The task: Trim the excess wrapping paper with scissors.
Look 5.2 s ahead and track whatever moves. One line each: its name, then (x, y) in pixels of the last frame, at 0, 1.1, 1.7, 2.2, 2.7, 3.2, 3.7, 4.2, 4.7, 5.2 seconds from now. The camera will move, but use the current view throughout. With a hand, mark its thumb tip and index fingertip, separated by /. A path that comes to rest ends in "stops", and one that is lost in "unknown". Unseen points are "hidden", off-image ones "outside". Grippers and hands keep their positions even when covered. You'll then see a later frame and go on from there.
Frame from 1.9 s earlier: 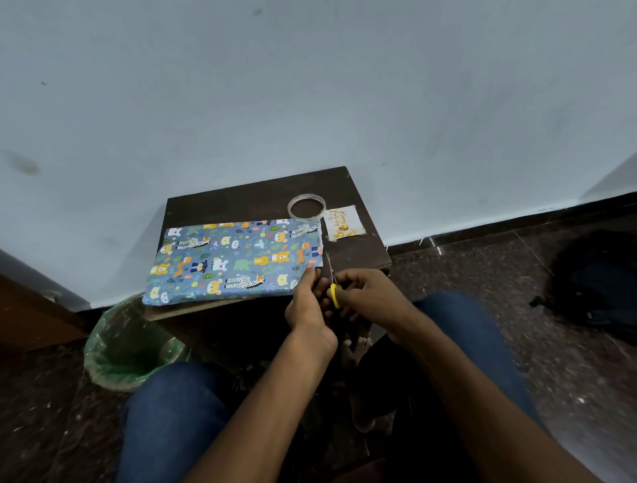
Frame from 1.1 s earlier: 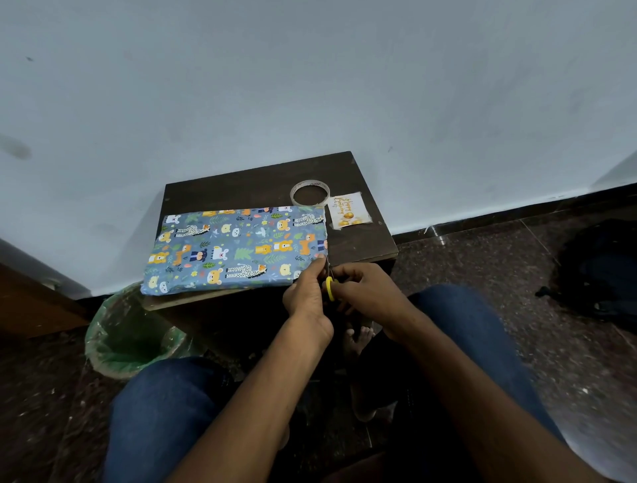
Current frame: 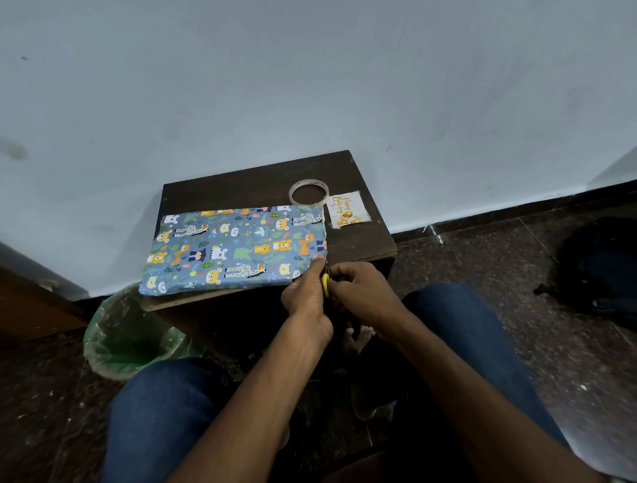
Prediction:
yellow-handled scissors: (325, 276) (326, 272) (326, 270) (326, 268) (325, 266) (326, 264) (326, 262) (326, 260) (326, 259) (330, 253)
right hand: (330, 283)/(326, 292) (329, 278)/(319, 282) (330, 278)/(321, 284) (331, 275)/(322, 280) (331, 275)/(322, 281) (333, 275)/(322, 279) (330, 272)/(320, 276) (331, 273)/(320, 273) (329, 272)/(319, 275) (325, 261)/(321, 266)

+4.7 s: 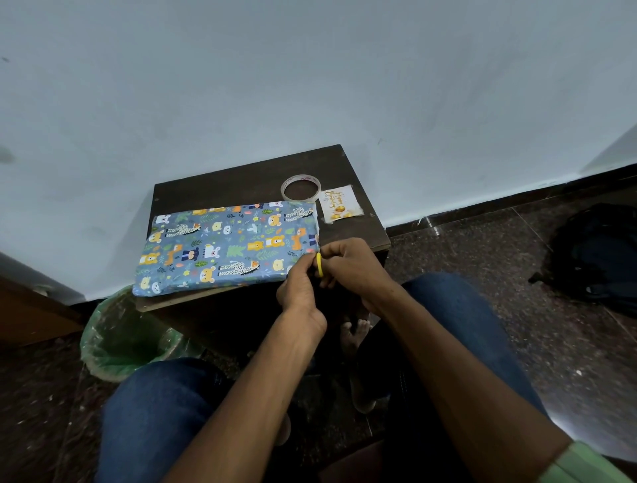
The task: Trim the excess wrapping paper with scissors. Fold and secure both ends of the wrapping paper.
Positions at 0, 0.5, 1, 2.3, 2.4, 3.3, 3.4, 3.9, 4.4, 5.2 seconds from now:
gift wrapped in blue cartoon paper: (229, 246) (230, 246) (228, 246) (228, 246) (228, 246) (228, 246) (228, 246) (228, 246) (230, 246) (235, 207)
yellow-handled scissors: (318, 253) (322, 247) (336, 239) (336, 206) (334, 197) (321, 183) (317, 184) (339, 206) hidden hidden
thin wrapping paper scrap: hidden hidden (323, 234) (317, 207) (319, 187) (322, 162) stops
left hand: (319, 252)/(322, 262) (321, 254)/(324, 264) (329, 254)/(345, 269) (313, 183)/(319, 185) (312, 171)/(318, 172) (300, 149)/(306, 144) (293, 151)/(300, 146) (273, 222)/(274, 223) (296, 287)/(282, 238) (231, 214)/(231, 193)
right hand: (322, 266)/(312, 270) (318, 255)/(315, 261) (337, 247)/(333, 249) (334, 210)/(329, 216) (331, 201)/(329, 210) (319, 184)/(316, 187) (314, 184)/(313, 189) (337, 219)/(349, 219) (335, 221)/(340, 220) (312, 169)/(289, 173)

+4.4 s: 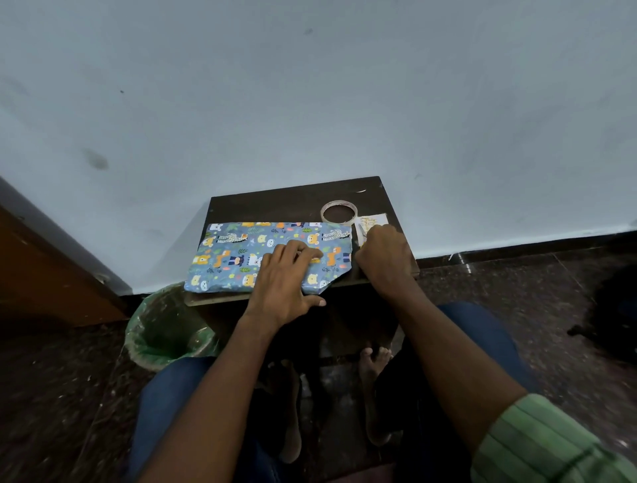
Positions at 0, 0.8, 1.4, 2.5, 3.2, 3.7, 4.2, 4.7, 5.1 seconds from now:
gift wrapped in blue cartoon paper: (271, 257) (281, 223) (276, 209) (257, 216) (256, 216) stops
left hand: (326, 301)/(318, 255) (281, 227)/(282, 210) (236, 208)/(245, 203) (236, 201)/(223, 192) (230, 192)/(231, 192) (231, 190)/(217, 187) (224, 193)/(206, 167) (227, 193)/(217, 178) (220, 191)/(224, 196)
right hand: (369, 245)/(374, 244) (353, 196)/(332, 197) (317, 198)/(308, 194) (286, 188)/(295, 190) (264, 197)/(275, 185) (262, 177)/(264, 162) (257, 179)/(248, 167) (258, 182)/(249, 169) (255, 180)/(245, 176)

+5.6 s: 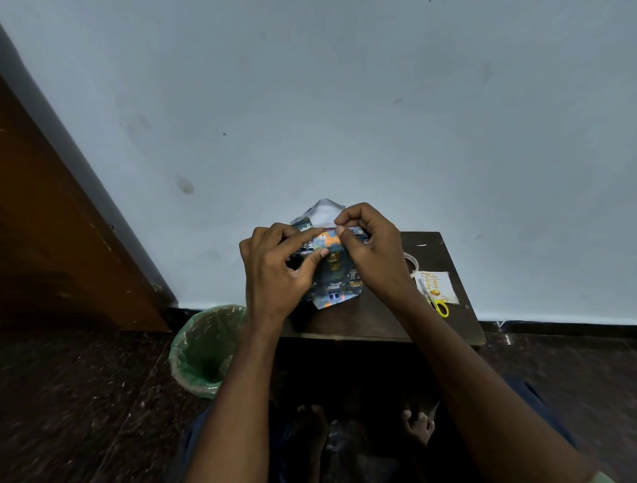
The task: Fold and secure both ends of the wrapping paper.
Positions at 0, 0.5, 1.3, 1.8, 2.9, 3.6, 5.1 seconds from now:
left hand: (323, 248)/(318, 226) (312, 239)/(313, 233) (312, 240)/(303, 221) (306, 238)/(311, 237) (308, 236)/(279, 221) (298, 235)/(291, 231) (294, 239)/(305, 229)
right hand: (343, 230)/(340, 225) (338, 238)/(339, 228) (335, 245)/(336, 222) (343, 234)/(337, 230) (346, 234)/(342, 232) (323, 256)/(323, 240) (336, 240)/(338, 219)

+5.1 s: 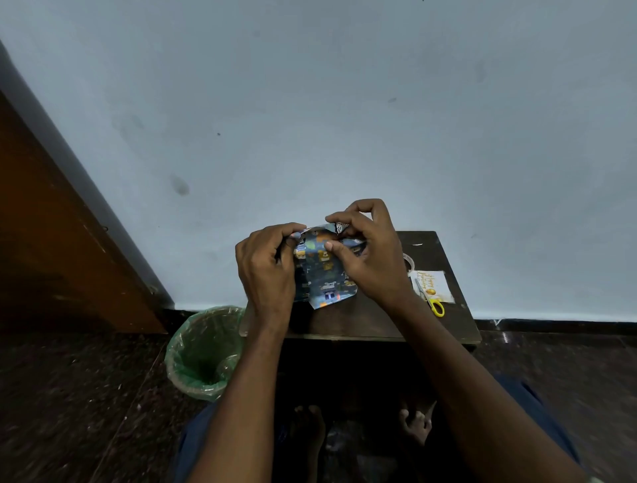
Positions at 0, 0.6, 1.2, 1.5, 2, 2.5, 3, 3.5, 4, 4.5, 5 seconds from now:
gift wrapped in blue cartoon paper: (321, 264) (321, 264) (318, 261) (319, 261) (320, 262) (320, 263) (320, 264) (321, 263) (322, 262) (312, 225) (321, 238)
left hand: (289, 239)/(300, 229) (307, 237)/(303, 224) (291, 238)/(307, 231) (299, 226)/(307, 230) (305, 227)/(304, 219) (300, 230)/(305, 223) (290, 240)/(304, 227) (289, 242)/(305, 232) (321, 246)/(307, 227) (275, 223)/(264, 217) (278, 267)/(280, 260)
right hand: (331, 240)/(332, 219) (344, 232)/(339, 227) (349, 228)/(336, 226) (337, 219)/(341, 208) (330, 226)/(335, 220) (336, 229)/(336, 225) (345, 233)/(334, 229) (340, 237)/(338, 233) (341, 233)/(336, 225) (349, 236)/(382, 238) (360, 233)/(387, 225)

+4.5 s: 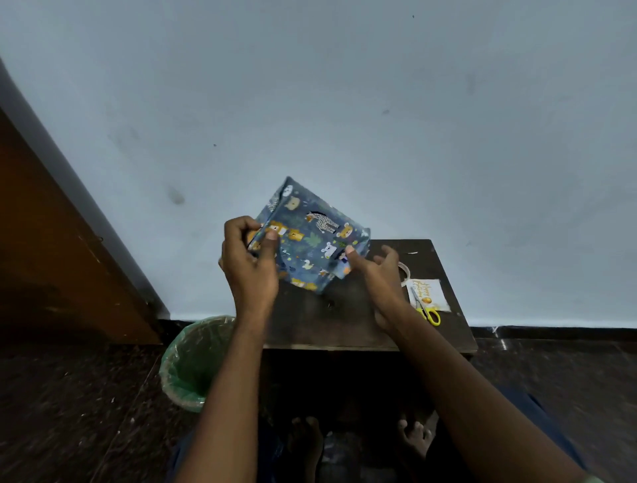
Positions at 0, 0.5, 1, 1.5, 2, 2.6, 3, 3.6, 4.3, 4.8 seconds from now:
gift wrapped in blue cartoon paper: (308, 235) (317, 248) (339, 241) (328, 254) (326, 252) (325, 256) stops
left hand: (271, 234)/(260, 228) (274, 277)/(276, 270) (319, 301)/(321, 287) (319, 303)/(329, 306) (298, 249)/(281, 231) (296, 242)/(269, 229) (299, 255)/(273, 243) stops
right hand: (344, 246)/(377, 247) (355, 243)/(382, 235) (338, 264)/(350, 245) (340, 274)/(344, 261) (339, 271)/(340, 252) (335, 246)/(366, 219) (352, 252)/(380, 233) (366, 232)/(383, 209) (343, 252)/(358, 226) (349, 253)/(373, 217)

